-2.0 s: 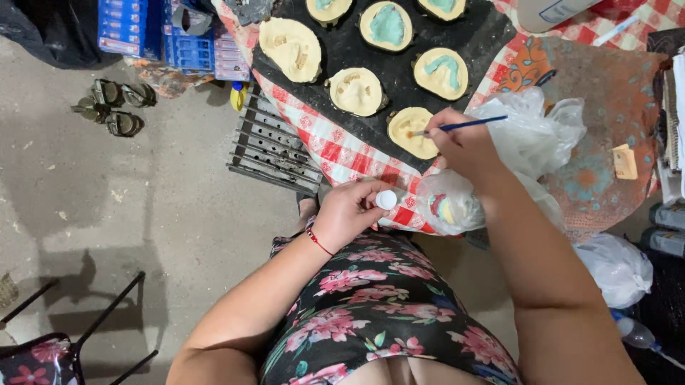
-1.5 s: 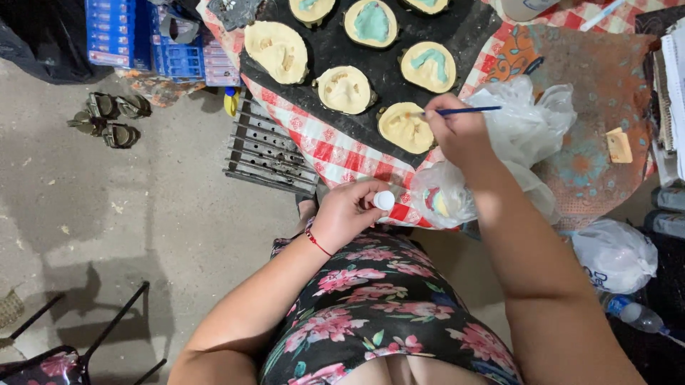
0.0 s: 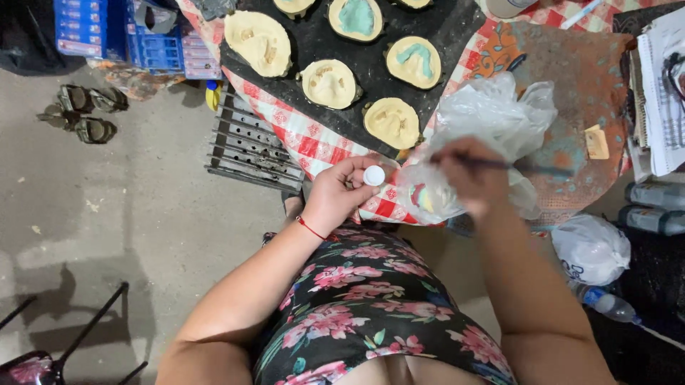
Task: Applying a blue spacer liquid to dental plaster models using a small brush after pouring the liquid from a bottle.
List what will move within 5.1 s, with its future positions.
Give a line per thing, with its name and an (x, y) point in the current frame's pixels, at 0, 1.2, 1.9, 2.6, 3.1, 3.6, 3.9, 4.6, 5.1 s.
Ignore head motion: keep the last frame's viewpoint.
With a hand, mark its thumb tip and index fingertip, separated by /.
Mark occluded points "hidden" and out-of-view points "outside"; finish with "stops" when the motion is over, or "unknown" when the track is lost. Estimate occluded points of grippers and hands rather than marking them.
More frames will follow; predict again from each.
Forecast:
small blue-handled paintbrush: (497, 165) (422, 103) (457, 97) (437, 160) (446, 211) (472, 144) (414, 113) (406, 95) (424, 95)
small white bottle cap: (374, 175) (370, 185) (372, 188) (379, 187) (381, 184) (376, 184) (377, 186) (368, 188) (370, 191)
left hand: (380, 191)/(377, 168) (373, 200)/(370, 175) (374, 203)/(372, 179) (380, 200)/(379, 176) (384, 199)/(384, 174) (379, 198)/(379, 174) (378, 201)/(377, 177) (370, 201)/(369, 178) (370, 204)/(370, 181)
right hand: (440, 156)/(434, 154) (406, 107)/(404, 102) (433, 110)/(433, 107) (418, 153)/(417, 151) (411, 199)/(401, 196) (427, 151)/(430, 152) (401, 121)/(408, 122) (398, 107)/(410, 114) (407, 111)/(409, 114)

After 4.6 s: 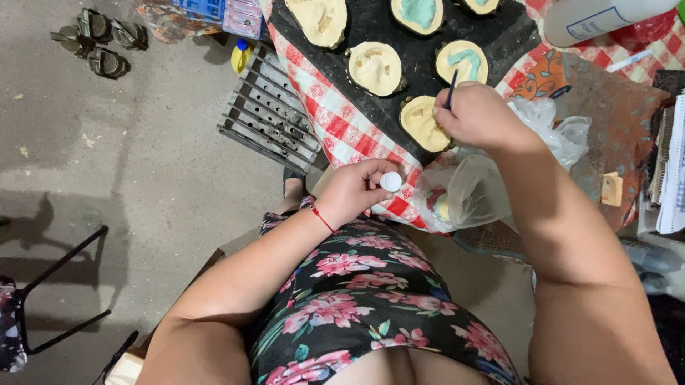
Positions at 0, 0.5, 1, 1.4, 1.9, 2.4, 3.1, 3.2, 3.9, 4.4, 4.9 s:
small blue-handled paintbrush: (448, 98) (468, 103) (470, 120) (468, 133) (480, 127) (501, 95) (466, 101) (469, 100) (456, 81) (503, 91) (463, 163)
right hand: (438, 109)/(447, 118) (447, 114)/(446, 118) (442, 122)/(445, 126) (443, 135)/(443, 139) (446, 132)/(442, 133) (467, 104)/(463, 109) (447, 101)/(445, 102) (443, 103)/(442, 103) (433, 83)/(430, 88) (474, 92)/(469, 98) (448, 154)/(448, 152)

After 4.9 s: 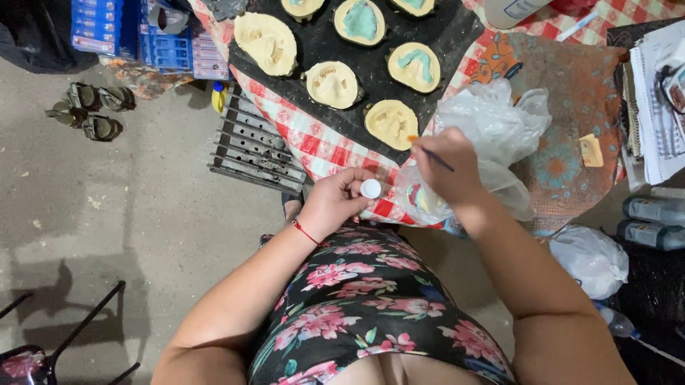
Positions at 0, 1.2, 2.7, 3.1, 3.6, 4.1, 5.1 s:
small blue-handled paintbrush: (431, 155) (443, 174) (457, 47) (449, 40) (430, 8) (429, 26) (463, 87)
small white bottle cap: (370, 188) (385, 159) (371, 154) (372, 156) (372, 160) (370, 157) (368, 133)
left hand: (371, 203)/(372, 180) (385, 173)/(389, 151) (370, 168)/(374, 148) (370, 171)/(376, 150) (369, 173)/(374, 152) (369, 172)/(374, 151) (371, 148)/(370, 124)
right hand: (416, 150)/(415, 147) (408, 157)/(405, 157) (438, 43)/(434, 54) (430, 38)/(425, 47) (416, 19)/(417, 38) (412, 32)/(407, 44) (426, 80)/(422, 80)

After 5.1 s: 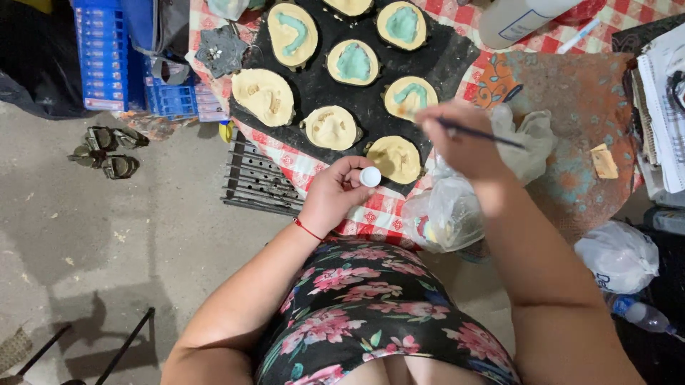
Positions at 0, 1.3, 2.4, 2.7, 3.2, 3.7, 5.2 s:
small blue-handled paintbrush: (460, 128) (438, 82) (458, 73) (462, 78) (448, 81) (459, 101) (466, 68)
small white bottle cap: (369, 176) (373, 188) (375, 193) (375, 194) stops
left hand: (374, 191)/(371, 167) (372, 201)/(372, 178) (377, 208)/(375, 186) stops
right hand: (422, 124)/(419, 122) (423, 92)/(428, 95) (436, 85)/(436, 91) (434, 90)/(433, 94) (427, 87)/(433, 90) (436, 93)/(434, 94) (439, 80)/(433, 81)

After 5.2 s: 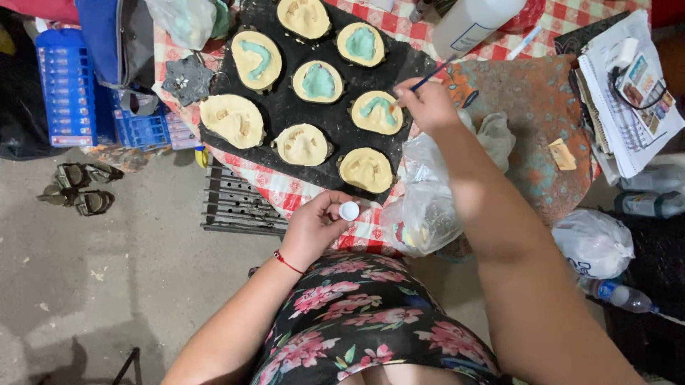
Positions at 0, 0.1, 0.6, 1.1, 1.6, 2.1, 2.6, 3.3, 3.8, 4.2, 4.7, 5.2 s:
small blue-handled paintbrush: (424, 80) (430, 88) (430, 103) (451, 136) (421, 203) (456, 98) (425, 68) (411, 91) (419, 95) (415, 91) (408, 92) (420, 88)
small white bottle cap: (349, 211) (348, 210) (353, 210) (350, 187) (358, 190) (349, 188) (354, 201) (356, 206) stops
left hand: (352, 224)/(349, 203) (352, 224)/(349, 203) (356, 224)/(353, 202) (356, 202)/(350, 177) (361, 204)/(358, 182) (355, 203)/(348, 181) (359, 216)/(354, 194) (359, 218)/(355, 197) (359, 220)/(355, 198) stops
right hand: (401, 92)/(396, 94) (405, 89)/(400, 88) (405, 101)/(401, 101) (405, 142)/(401, 147) (381, 197)/(377, 196) (411, 107)/(405, 113) (398, 79)/(395, 83) (391, 98)/(395, 95) (399, 107)/(400, 108) stops

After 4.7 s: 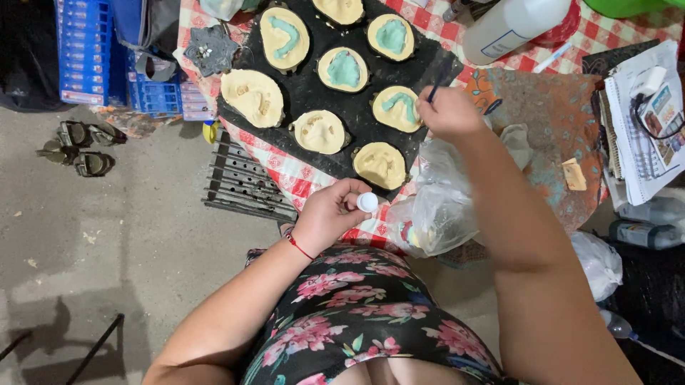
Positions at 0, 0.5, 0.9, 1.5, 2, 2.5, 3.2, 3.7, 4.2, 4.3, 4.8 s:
small blue-handled paintbrush: (432, 93) (446, 90) (420, 91) (407, 73) (434, 60) (438, 119) (437, 107) (429, 114) (437, 120) (435, 133) (557, 244)
small white bottle cap: (367, 202) (368, 204) (366, 204) (366, 206) (359, 205) (364, 207) (359, 208) (360, 214) (342, 240) (336, 253) (220, 313)
left hand: (368, 218)/(367, 194) (369, 220)/(367, 197) (367, 219)/(366, 195) (366, 220)/(366, 198) (360, 218)/(359, 200) (366, 223)/(365, 199) (361, 224)/(361, 199) (362, 229)/(361, 204) (347, 257)/(343, 231) (339, 270)/(335, 241) (238, 317)/(213, 308)
right hand: (418, 105)/(419, 109) (419, 105)/(418, 109) (404, 96)/(402, 99) (395, 74)/(395, 81) (415, 65)/(412, 77) (417, 115)/(418, 113) (412, 115)/(407, 114) (408, 115)/(407, 112) (422, 116)/(421, 112) (419, 131)/(420, 128) (535, 208)/(530, 191)

